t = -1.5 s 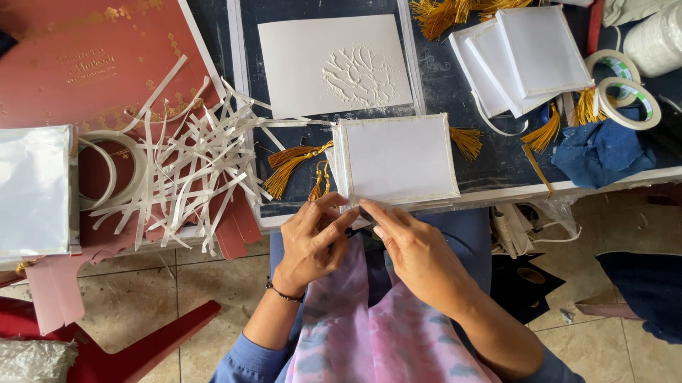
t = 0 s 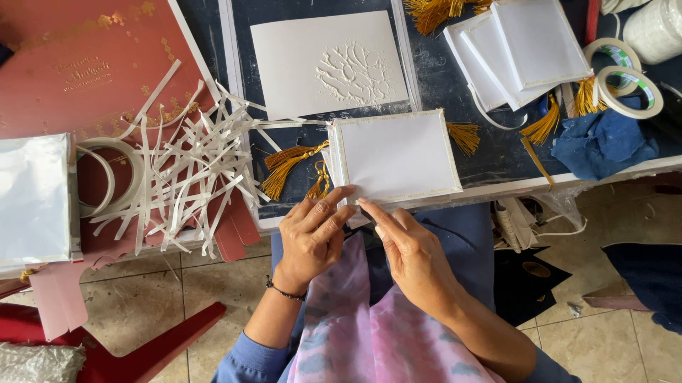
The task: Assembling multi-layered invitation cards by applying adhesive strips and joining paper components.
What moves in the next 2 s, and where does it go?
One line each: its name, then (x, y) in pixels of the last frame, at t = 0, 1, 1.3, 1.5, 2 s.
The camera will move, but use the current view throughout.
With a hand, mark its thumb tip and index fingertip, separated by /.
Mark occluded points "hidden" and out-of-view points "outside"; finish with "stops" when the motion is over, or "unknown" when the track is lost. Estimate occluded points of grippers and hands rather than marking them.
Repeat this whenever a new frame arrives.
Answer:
left hand: (333, 216)/(356, 211) (329, 215)/(352, 211) (343, 220)/(357, 211) (357, 212)/(357, 194) (383, 201)/(371, 203)
right hand: (380, 229)/(357, 202) (399, 232)/(396, 198) (415, 235)/(408, 198) (400, 233)/(394, 196) (397, 231)/(391, 198)

